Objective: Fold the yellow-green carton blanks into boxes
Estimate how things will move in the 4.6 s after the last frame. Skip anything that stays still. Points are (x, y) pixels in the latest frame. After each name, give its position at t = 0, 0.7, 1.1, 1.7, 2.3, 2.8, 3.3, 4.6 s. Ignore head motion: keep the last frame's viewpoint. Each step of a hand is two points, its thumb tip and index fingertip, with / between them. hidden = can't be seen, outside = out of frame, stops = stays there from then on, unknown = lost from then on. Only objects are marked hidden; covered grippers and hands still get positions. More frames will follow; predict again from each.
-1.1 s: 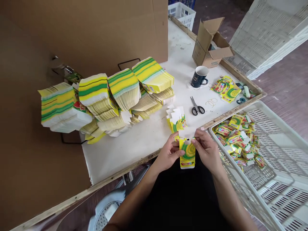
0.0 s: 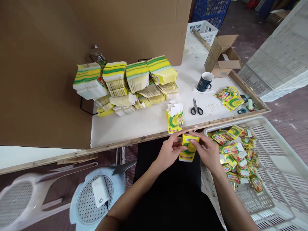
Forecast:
yellow-green carton: (175, 119) (186, 131) (178, 140) (182, 137) (182, 149) (181, 150) (194, 148) hidden
yellow-green carton: hidden (175, 115) (175, 115) (175, 115) (175, 115) (175, 115) (175, 115) (177, 134)
left hand: (188, 145)/(186, 131) (177, 151)/(181, 139) (173, 145)/(184, 140) (181, 139)/(175, 126) (180, 147)/(179, 133) (180, 145)/(182, 135) (183, 140)/(183, 130) (177, 142)/(183, 139)
right hand: (195, 139)/(192, 132) (187, 138)/(189, 136) (182, 146)/(183, 142) (184, 142)/(186, 139) (188, 139)/(186, 136) (183, 142)/(184, 137) (207, 139)/(207, 137) (183, 142)/(183, 141)

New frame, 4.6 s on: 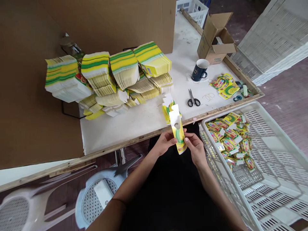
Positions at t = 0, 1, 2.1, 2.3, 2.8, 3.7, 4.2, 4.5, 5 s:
yellow-green carton: (178, 131) (176, 131) (182, 146) (182, 147) (212, 127) (222, 142) stops
yellow-green carton: (169, 109) (169, 109) (169, 109) (169, 109) (169, 109) (173, 108) (174, 128) (175, 130) (179, 145)
left hand: (178, 140)/(183, 134) (177, 137)/(169, 125) (182, 145)/(184, 133) (182, 145)/(182, 133) (184, 133)/(182, 121) (172, 125)/(169, 116) (174, 131)/(181, 127) (175, 129)/(172, 123) (180, 144)/(175, 133)
right hand: (184, 138)/(184, 136) (181, 138)/(184, 131) (184, 141)/(185, 134) (183, 140)/(185, 134) (215, 134)/(219, 131) (181, 115)/(182, 115) (180, 133)/(180, 130) (179, 134)/(180, 136) (184, 136)/(183, 132)

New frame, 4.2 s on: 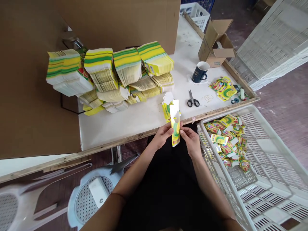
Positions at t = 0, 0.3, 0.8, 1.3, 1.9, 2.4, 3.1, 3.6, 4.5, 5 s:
yellow-green carton: (175, 124) (176, 126) (180, 140) (180, 145) (179, 143) hidden hidden hidden hidden hidden
yellow-green carton: (167, 108) (167, 108) (167, 108) (167, 108) (167, 108) (167, 108) (174, 106) (174, 124) (173, 127) (173, 129)
left hand: (175, 129)/(181, 125) (175, 127)/(172, 121) (179, 141)/(175, 131) (180, 142)/(178, 129) (180, 141)/(179, 128) (182, 125)/(181, 113) (172, 117)/(170, 108) (178, 130)/(183, 126) (174, 125)/(174, 125) (176, 132)/(168, 120)
right hand: (179, 130)/(179, 129) (179, 131)/(180, 134) (184, 133)/(183, 130) (188, 132)/(188, 128) (180, 136)/(181, 129) (219, 128)/(224, 128) (182, 113)/(182, 112) (181, 130)/(182, 129) (180, 133)/(181, 135) (180, 132)/(183, 124)

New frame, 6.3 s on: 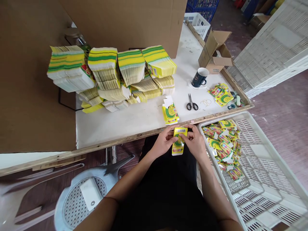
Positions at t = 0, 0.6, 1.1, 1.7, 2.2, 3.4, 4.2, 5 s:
yellow-green carton: (179, 141) (204, 127) hidden hidden hidden hidden hidden hidden
yellow-green carton: (170, 111) (170, 111) (170, 111) (168, 108) (163, 120) (175, 129) (179, 141) (181, 142)
left hand: (181, 138)/(180, 127) (185, 128)/(184, 118) (174, 122)/(176, 116) (175, 122)/(175, 115) (169, 122)/(174, 119) (176, 132)/(169, 122) (179, 145)/(177, 135) (181, 143)/(182, 129)
right hand: (181, 133)/(184, 128) (214, 132)/(213, 132) (176, 116)/(177, 114) (177, 116)/(176, 114) (179, 126)/(181, 125) (179, 135)/(182, 132) (184, 138)/(182, 136) (182, 137)/(184, 129)

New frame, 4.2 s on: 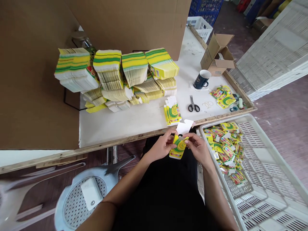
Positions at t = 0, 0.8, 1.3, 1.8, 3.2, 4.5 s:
yellow-green carton: (180, 142) (181, 143) (182, 145) (249, 128) (219, 146) (219, 146)
yellow-green carton: (173, 111) (173, 111) (173, 111) (173, 111) (170, 126) (180, 146)
left hand: (180, 146)/(178, 136) (182, 144)/(183, 130) (184, 144)/(185, 130) (182, 133)/(182, 122) (169, 131)/(178, 127) (182, 148)/(180, 137)
right hand: (185, 140)/(183, 137) (183, 139)/(185, 130) (188, 135)/(187, 131) (232, 135)/(223, 135) (178, 131)/(178, 129) (190, 136)/(185, 139)

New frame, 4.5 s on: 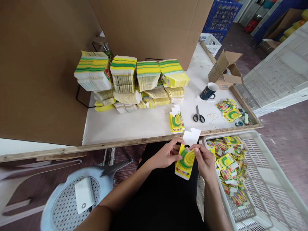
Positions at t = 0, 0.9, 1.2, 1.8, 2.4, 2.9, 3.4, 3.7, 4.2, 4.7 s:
yellow-green carton: (186, 157) (184, 153) (182, 153) (184, 153) (248, 141) hidden hidden hidden hidden hidden
yellow-green carton: (177, 120) (177, 120) (177, 120) (177, 120) (177, 120) (177, 119) (177, 120) (180, 117) (177, 136) (181, 139)
left hand: (186, 159)/(184, 147) (184, 154)/(189, 142) (184, 153)/(185, 139) (185, 151)/(184, 139) (177, 139)/(176, 129) (167, 137)/(168, 133) (168, 136)/(169, 132) (168, 135)/(168, 130) (174, 141)/(179, 130) (177, 142)/(180, 134)
right hand: (195, 147)/(189, 150) (187, 149)/(189, 142) (183, 149)/(186, 140) (189, 145)/(189, 139) (224, 143)/(218, 142) (176, 124)/(182, 122) (178, 125)/(183, 122) (186, 125)/(186, 125) (180, 142)/(181, 140) (181, 146)/(181, 145)

